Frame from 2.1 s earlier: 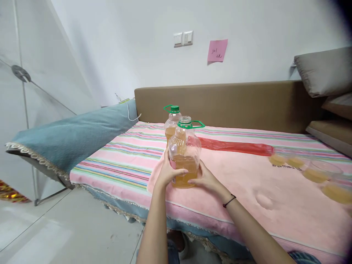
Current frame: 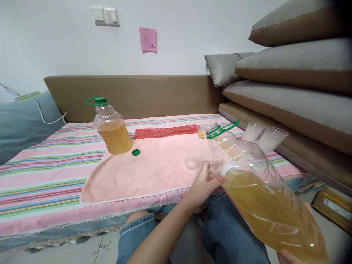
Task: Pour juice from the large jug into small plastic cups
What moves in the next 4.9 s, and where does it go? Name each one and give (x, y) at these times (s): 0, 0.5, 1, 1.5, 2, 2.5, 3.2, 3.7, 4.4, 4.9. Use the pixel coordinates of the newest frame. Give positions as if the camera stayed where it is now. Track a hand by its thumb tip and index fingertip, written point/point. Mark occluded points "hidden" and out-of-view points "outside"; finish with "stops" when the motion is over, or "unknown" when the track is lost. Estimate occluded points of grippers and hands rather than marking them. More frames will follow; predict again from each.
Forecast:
large clear juice jug with green handle: (263, 197) (277, 207) (278, 205) (274, 205) (271, 204) (272, 205) (270, 204) (269, 204) stops
left hand: (226, 177)/(222, 161) (235, 180)/(225, 160) (233, 183)/(225, 161) (228, 184)/(224, 163) (224, 182)/(221, 164) (224, 183)/(221, 165) (222, 182)/(221, 166) stops
right hand: (279, 237)/(307, 206) (297, 241)/(325, 212) (298, 243)/(337, 211) (296, 245)/(333, 208) (297, 245)/(336, 208) (302, 249)/(340, 209) (294, 244)/(338, 206) (296, 244)/(337, 204) (297, 245)/(340, 206) (296, 242)/(340, 204)

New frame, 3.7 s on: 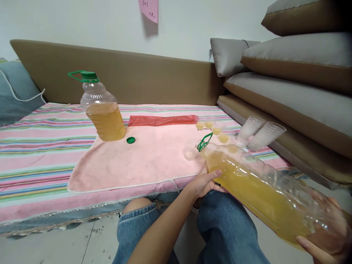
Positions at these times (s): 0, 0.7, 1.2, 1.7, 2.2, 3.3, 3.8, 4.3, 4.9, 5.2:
large clear juice jug with green handle: (268, 194) (268, 194) (267, 194) (267, 193) (258, 185) (134, 146) (113, 136) (108, 141) (106, 139) (106, 139)
left hand: (221, 172)/(220, 158) (221, 172)/(220, 157) (221, 172)/(220, 156) (220, 171)/(220, 156) (219, 165)/(213, 148) (118, 161)/(113, 131) (113, 150)/(78, 123) (107, 150)/(89, 131) (162, 158)/(158, 151) (195, 161)/(183, 146)
right hand: (288, 229)/(327, 195) (289, 230)/(329, 196) (288, 228)/(330, 195) (286, 225)/(326, 193) (274, 217)/(308, 190) (155, 193)/(167, 151) (121, 177)/(125, 147) (127, 178)/(129, 141) (204, 144)/(203, 142) (199, 155)/(196, 152)

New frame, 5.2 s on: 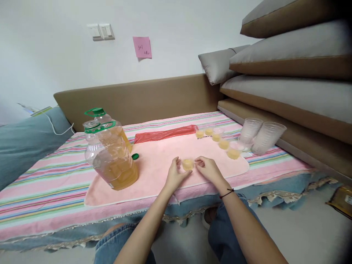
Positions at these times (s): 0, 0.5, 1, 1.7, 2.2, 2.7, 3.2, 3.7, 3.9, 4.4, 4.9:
small clear plastic cup: (188, 164) (194, 156) (205, 138) stops
small clear plastic cup: hidden hidden hidden hidden hidden (231, 129) (193, 134) (179, 165) (184, 167) (186, 170) (186, 170)
left hand: (192, 172)/(181, 158) (198, 154)/(190, 150) (209, 138)/(202, 134) (211, 138)/(200, 131) (250, 143)/(246, 132) (256, 136)/(248, 124) (203, 139)/(194, 126) (180, 167)/(172, 152) (186, 170)/(178, 155) (170, 157)/(161, 145) (111, 165)/(84, 164)
right hand: (198, 165)/(194, 162) (209, 165)/(205, 163) (207, 167)/(203, 163) (203, 167)/(200, 163) unknown

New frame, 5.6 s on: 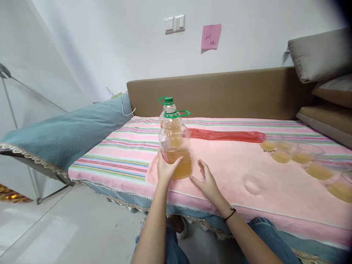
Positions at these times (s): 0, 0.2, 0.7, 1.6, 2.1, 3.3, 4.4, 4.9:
large clear juice jug with green handle: (175, 147) (170, 146) (180, 147) outside outside outside outside outside
left hand: (181, 157)/(165, 143) (174, 154)/(161, 146) (178, 156)/(171, 147) (307, 207)/(291, 178) outside/(309, 178) outside/(343, 206) outside/(332, 203) outside/(326, 202)
right hand: (191, 175)/(198, 160) (185, 178)/(194, 160) (196, 185)/(216, 157) outside outside unknown

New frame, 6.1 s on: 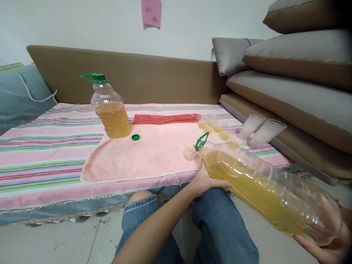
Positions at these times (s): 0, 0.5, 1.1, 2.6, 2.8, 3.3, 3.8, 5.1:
large clear juice jug with green handle: (268, 191) (268, 189) (266, 188) (260, 187) (261, 187) (260, 186) (258, 185) (130, 146)
left hand: (234, 188)/(217, 157) (234, 187)/(217, 157) (233, 186)/(216, 157) (231, 184)/(215, 157) (231, 185)/(215, 158) (231, 184)/(215, 158) (230, 183)/(214, 154) (108, 155)/(96, 131)
right hand: (287, 228)/(318, 194) (284, 227)/(318, 193) (283, 227)/(314, 194) (278, 225)/(306, 194) (279, 226)/(306, 195) (278, 223)/(305, 193) (275, 224)/(301, 192) (145, 183)/(152, 153)

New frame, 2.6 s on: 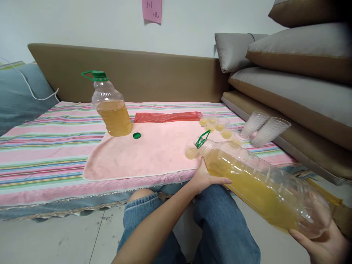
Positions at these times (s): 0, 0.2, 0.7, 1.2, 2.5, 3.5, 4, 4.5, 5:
large clear juice jug with green handle: (263, 186) (263, 186) (263, 185) (260, 184) (131, 144) (114, 133) (108, 130) stops
small clear plastic cup: (191, 151) (191, 151) (191, 151) (191, 151) (191, 151) (191, 151) (191, 151) (190, 150) (199, 141)
left hand: (233, 183)/(217, 156) (234, 183)/(216, 157) (233, 183)/(217, 156) (232, 182)/(216, 152) (108, 153)/(97, 129) (107, 138)/(87, 117) (133, 149)/(108, 132) (196, 158)/(181, 139) (208, 143)/(195, 128)
right hand: (280, 224)/(310, 194) (282, 225)/(311, 194) (281, 223)/(310, 192) (277, 223)/(305, 191) (146, 181)/(153, 151) unknown

